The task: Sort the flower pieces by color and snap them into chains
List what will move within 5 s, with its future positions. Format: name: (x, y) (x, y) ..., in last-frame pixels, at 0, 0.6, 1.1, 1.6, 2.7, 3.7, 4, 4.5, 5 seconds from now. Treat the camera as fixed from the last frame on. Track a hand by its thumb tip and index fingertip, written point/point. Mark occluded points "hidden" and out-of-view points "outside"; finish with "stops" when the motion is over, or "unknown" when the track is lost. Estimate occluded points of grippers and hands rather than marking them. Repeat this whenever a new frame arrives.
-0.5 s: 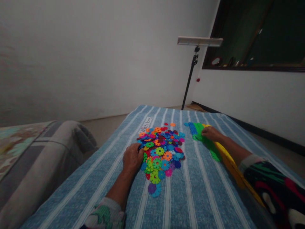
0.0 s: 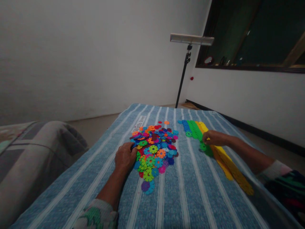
green flower piece: (189, 134) (189, 134) (188, 134) (188, 133) (188, 133) (203, 142) (210, 151) (206, 152) (208, 154)
right hand: (206, 143)/(205, 146) (211, 146)/(208, 148) (191, 136)/(187, 132) (191, 137)/(188, 135) (191, 137)/(190, 135) (205, 140)/(206, 142) (210, 150)/(211, 153) (209, 153)/(208, 155) (205, 156)/(205, 159)

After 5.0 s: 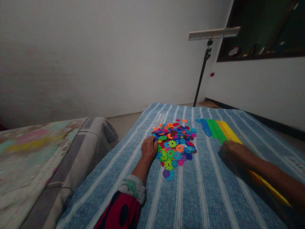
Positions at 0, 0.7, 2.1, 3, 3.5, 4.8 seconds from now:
left hand: (155, 141)/(156, 139) (157, 143)/(158, 140) (177, 157)/(181, 155) (168, 146)/(171, 144) (163, 143)/(166, 138) (169, 145)/(172, 143)
right hand: (225, 154)/(225, 157) (178, 154)/(175, 153) (184, 149)/(182, 149) (179, 151)/(179, 154) (177, 151)/(179, 154) (180, 148)/(177, 148)

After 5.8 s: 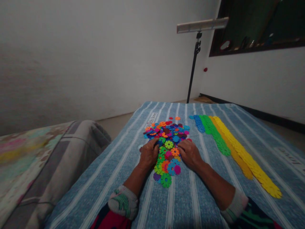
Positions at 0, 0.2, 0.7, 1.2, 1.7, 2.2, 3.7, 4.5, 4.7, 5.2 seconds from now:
green flower piece: hidden hidden hidden hidden hidden hidden (179, 134) (207, 130) (208, 131) (199, 129)
left hand: (157, 146)/(160, 140) (155, 146)/(157, 139) (152, 145)/(154, 138) (150, 144)/(152, 142) (150, 145)/(153, 143) (150, 141)/(152, 141) stops
right hand: (178, 147)/(176, 150) (177, 148)/(175, 151) (171, 156)/(171, 159) (173, 145)/(171, 147) (160, 150)/(160, 153) (154, 147)/(155, 145) (180, 133)/(180, 136) (208, 129)/(207, 132) (209, 129)/(208, 132) (199, 129)/(198, 130)

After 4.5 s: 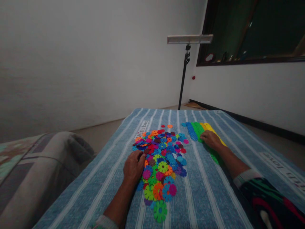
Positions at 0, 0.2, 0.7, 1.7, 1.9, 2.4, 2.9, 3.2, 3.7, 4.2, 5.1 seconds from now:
green flower piece: (201, 139) (202, 140) (193, 139) (200, 141) (200, 141) hidden hidden hidden hidden hidden hidden
green flower piece: hidden hidden hidden hidden (157, 138) (189, 134) (201, 139) (203, 139) (202, 141) stops
right hand: (201, 137)/(200, 141) (203, 138)/(202, 140) (193, 138)/(191, 139) unknown

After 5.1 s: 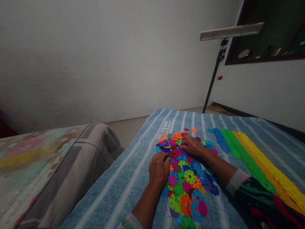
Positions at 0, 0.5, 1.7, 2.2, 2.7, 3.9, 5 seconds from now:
green flower piece: hidden hidden hidden (180, 138) hidden (268, 181) (275, 191)
right hand: (180, 146)/(181, 149) (179, 142)/(176, 142) (183, 141)/(186, 143) (177, 142)/(181, 142) unknown

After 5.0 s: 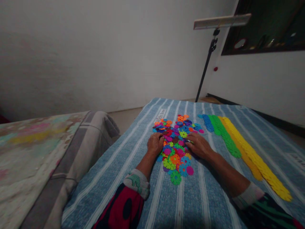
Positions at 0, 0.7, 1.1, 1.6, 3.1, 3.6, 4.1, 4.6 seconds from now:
green flower piece: hidden (181, 139) (181, 139) (181, 139) (181, 139) (181, 139) (180, 138) (222, 141)
green flower piece: hidden hidden (187, 135) (188, 135) (226, 141) hidden hidden hidden
right hand: (186, 143)/(183, 142) (191, 139)/(190, 141) (187, 138)/(189, 138) (186, 137)/(189, 137) (222, 143)/(219, 144) (182, 139)/(182, 139) (180, 140)/(180, 139) (222, 139)/(221, 141)

